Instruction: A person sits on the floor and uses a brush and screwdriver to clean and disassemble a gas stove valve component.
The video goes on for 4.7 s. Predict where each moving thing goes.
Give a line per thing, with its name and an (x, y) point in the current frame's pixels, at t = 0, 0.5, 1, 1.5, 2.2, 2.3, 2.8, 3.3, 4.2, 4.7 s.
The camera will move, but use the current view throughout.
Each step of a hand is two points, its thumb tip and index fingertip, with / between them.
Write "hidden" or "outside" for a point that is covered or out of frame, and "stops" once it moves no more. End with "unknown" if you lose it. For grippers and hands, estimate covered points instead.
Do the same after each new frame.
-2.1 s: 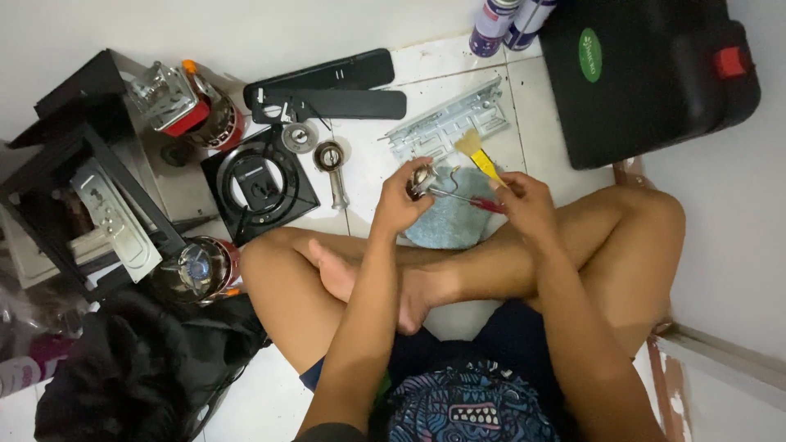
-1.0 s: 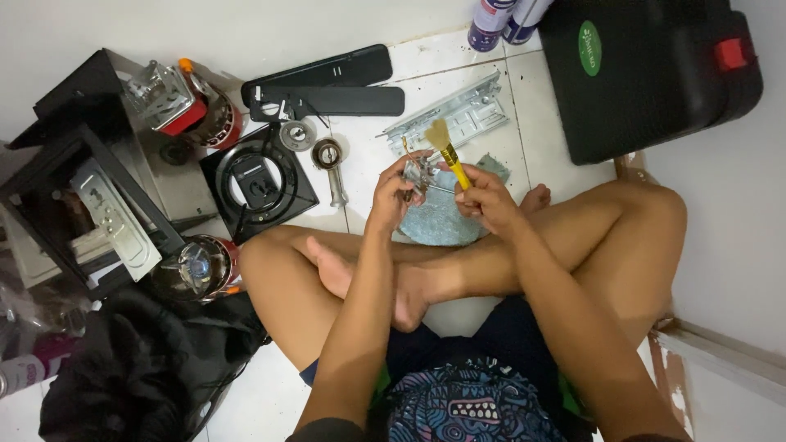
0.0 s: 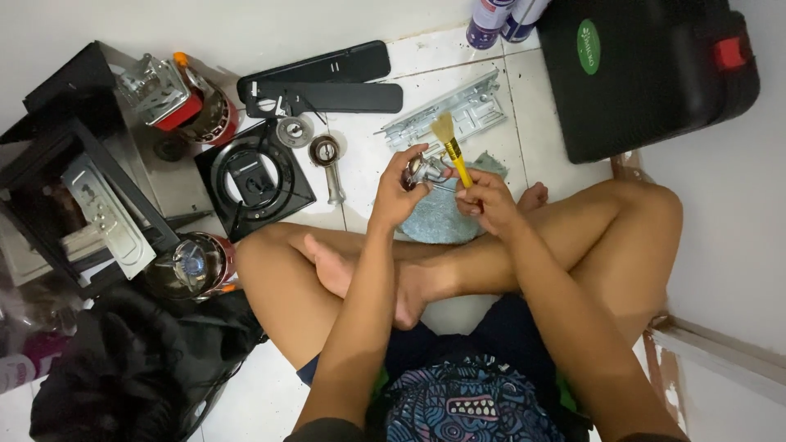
metal gas valve assembly with copper tube: (424, 172) (427, 183) (426, 186) (425, 179) (438, 183) (437, 183) (438, 187) (438, 187) (421, 163) (403, 166)
yellow-handled paintbrush: (454, 150) (466, 150) (469, 149) (465, 151) (466, 151) (468, 150) (464, 153) (460, 155) (440, 197) (426, 213)
left hand: (429, 187)/(426, 146) (421, 167)/(435, 154) (415, 171)/(432, 154) (421, 172)/(429, 156) (435, 204)/(442, 159) (427, 201)/(442, 160) (441, 207)/(449, 163) (439, 206)/(447, 161) (428, 187)/(412, 147) (373, 164)/(385, 151)
right hand: (459, 195)/(447, 173) (468, 201)/(451, 174) (471, 205)/(450, 180) (461, 195)/(449, 183) (456, 185)/(456, 185) (457, 183)/(457, 184) (444, 197)/(455, 188) (443, 201)/(456, 188) (461, 229)/(459, 203) (451, 235)/(445, 223)

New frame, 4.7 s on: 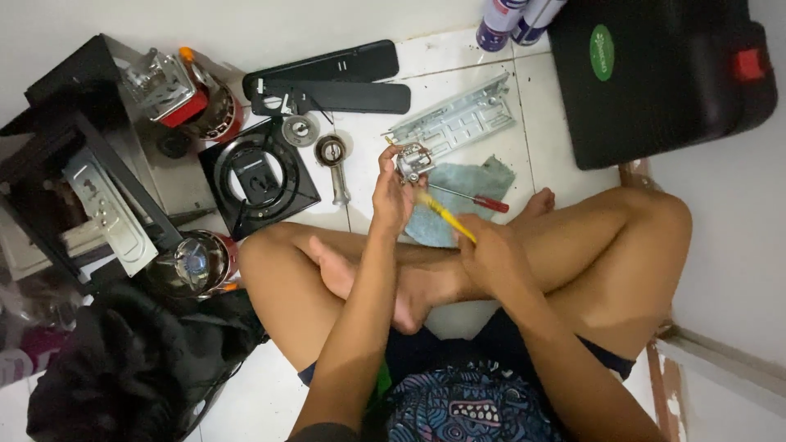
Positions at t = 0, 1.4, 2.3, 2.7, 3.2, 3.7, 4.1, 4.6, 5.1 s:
metal gas valve assembly with copper tube: (414, 162) (390, 158) (373, 174) (426, 191) (434, 199) (430, 197) (433, 194) (432, 200) (437, 206)
yellow-handled paintbrush: (447, 216) (573, 166) stops
red-handled screwdriver: (473, 199) (501, 192) (545, 163) stops
left hand: (384, 158)/(396, 145) (370, 164)/(374, 140) (344, 163)/(370, 136) (417, 164)/(438, 156) (433, 211)/(439, 149) (425, 200)/(433, 151) (428, 197)/(432, 180) (432, 203)/(433, 176) (433, 207)/(436, 180)
right hand: (460, 234)/(454, 222) (510, 202)/(514, 189) (483, 191)/(483, 178) (473, 181)/(460, 174) (481, 171)/(472, 164) (455, 188)/(453, 180) (478, 178)/(471, 170) (478, 177)/(459, 179) (465, 195)/(457, 185)

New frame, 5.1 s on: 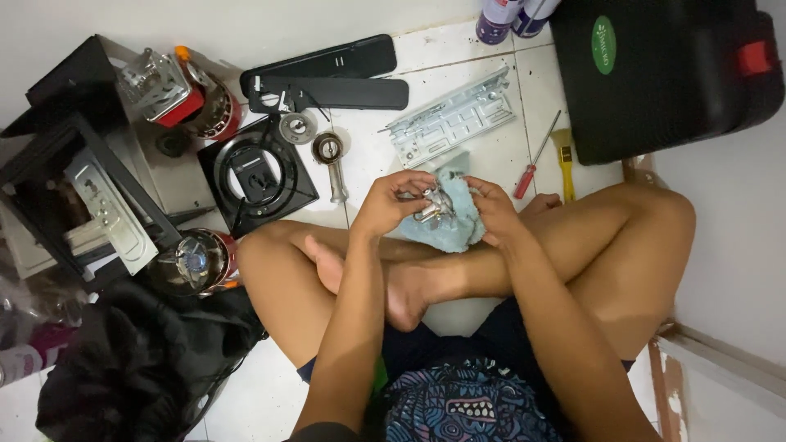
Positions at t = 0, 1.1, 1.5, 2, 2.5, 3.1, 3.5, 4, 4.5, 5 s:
metal gas valve assembly with copper tube: (434, 204) (444, 206) (439, 203) (441, 194) (442, 192) (440, 215) (448, 205) (475, 177) (449, 179) (433, 171)
light blue cleaning cloth: (451, 214) (449, 218) (448, 221) (448, 219) (452, 208) (457, 218) (458, 211) (462, 197) (464, 197) (454, 195)
left hand: (429, 205)/(432, 178) (432, 205)/(430, 195) (428, 201)/(427, 192) (436, 201)/(436, 178) (442, 206)/(439, 177) (437, 220)/(438, 186) (446, 216)/(442, 175) (417, 178)/(419, 193) (462, 200)/(438, 153) (441, 189)/(424, 154)
right hand: (462, 192)/(455, 183) (464, 186)/(454, 174) (444, 205)/(443, 195) (447, 190)/(459, 190) (480, 171)/(479, 171) (458, 210)/(446, 188) (458, 184)/(466, 172) (490, 156)/(500, 164) (476, 167)/(486, 167) (458, 194)/(465, 177)

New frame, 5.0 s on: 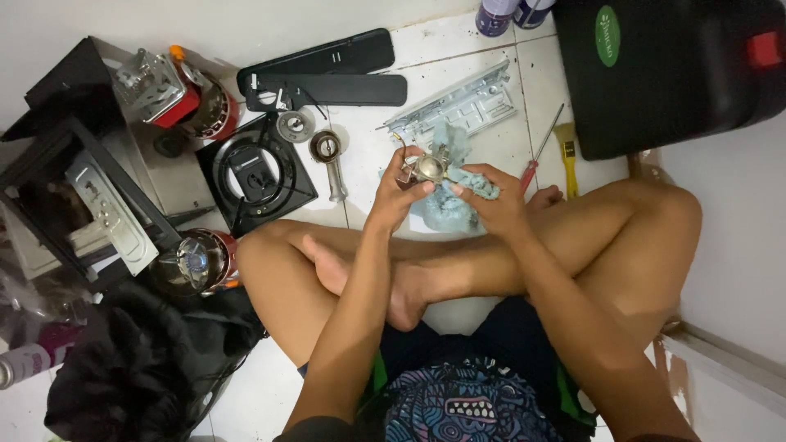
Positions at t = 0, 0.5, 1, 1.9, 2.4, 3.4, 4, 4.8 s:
light blue cleaning cloth: (451, 192) (448, 188) (449, 183) (449, 226) (442, 222) (442, 211) stops
right hand: (453, 191)/(461, 174) (453, 184)/(463, 166) (451, 184)/(453, 179) (454, 198)/(457, 206) (442, 199)/(441, 201) (454, 180)/(455, 176) (447, 185)/(446, 178) (447, 185)/(444, 181)

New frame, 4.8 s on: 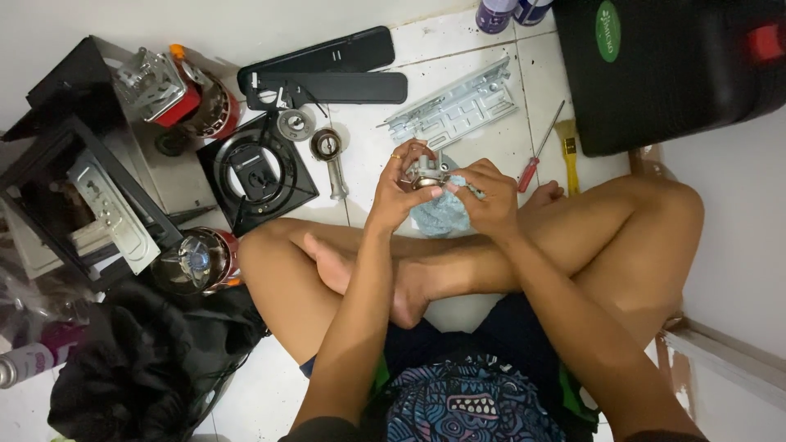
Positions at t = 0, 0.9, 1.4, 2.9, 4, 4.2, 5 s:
metal gas valve assembly with copper tube: (426, 174) (406, 157) (441, 167) (503, 199) (466, 190) (467, 192) (433, 188)
light blue cleaning cloth: (442, 207) (450, 197) (451, 208) (490, 249) (469, 229) (468, 231) (445, 222)
left hand: (442, 191)/(421, 141) (430, 167)/(396, 134) (447, 194)/(430, 142) (447, 210)/(462, 198) (440, 185)/(430, 172) (395, 161)/(401, 162) (444, 200)/(428, 161)
right hand: (451, 180)/(447, 176) (470, 167)/(471, 158) (444, 184)/(459, 159) (500, 237)/(508, 161) (458, 217)/(484, 160) (459, 217)/(485, 160) (435, 195)/(444, 163)

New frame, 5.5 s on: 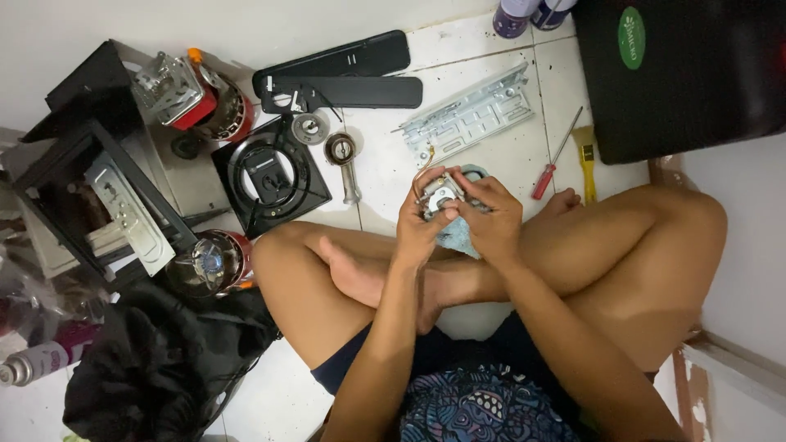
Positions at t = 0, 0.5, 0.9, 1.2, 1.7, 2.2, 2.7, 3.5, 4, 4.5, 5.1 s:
metal gas valve assembly with copper tube: (441, 196) (417, 193) (433, 193) (416, 186) (418, 189) (415, 189) (424, 187) (432, 189) (434, 189) (428, 190) (430, 201)
light blue cleaning cloth: (458, 226) (462, 216) (455, 209) (454, 227) (445, 192) (440, 187) (450, 197) (454, 216) (455, 221) (452, 212) (456, 223)
left hand: (460, 209)/(441, 166) (419, 200)/(421, 172) (431, 206)/(429, 172) (406, 194)/(408, 167) (419, 203)/(416, 185) (435, 195)/(415, 185) (439, 193)/(422, 185) (446, 189)/(418, 171) (448, 190)/(423, 171) (408, 179)/(421, 165) (412, 183)/(440, 162)
right hand: (452, 199)/(456, 172) (468, 186)/(480, 159) (467, 178)/(475, 169) (442, 225)/(452, 212) (455, 208)/(451, 179) (446, 205)/(445, 194) (452, 212)/(453, 183) (462, 205)/(455, 186) (459, 207)/(453, 199) (463, 204)/(462, 188) (452, 204)/(445, 190)

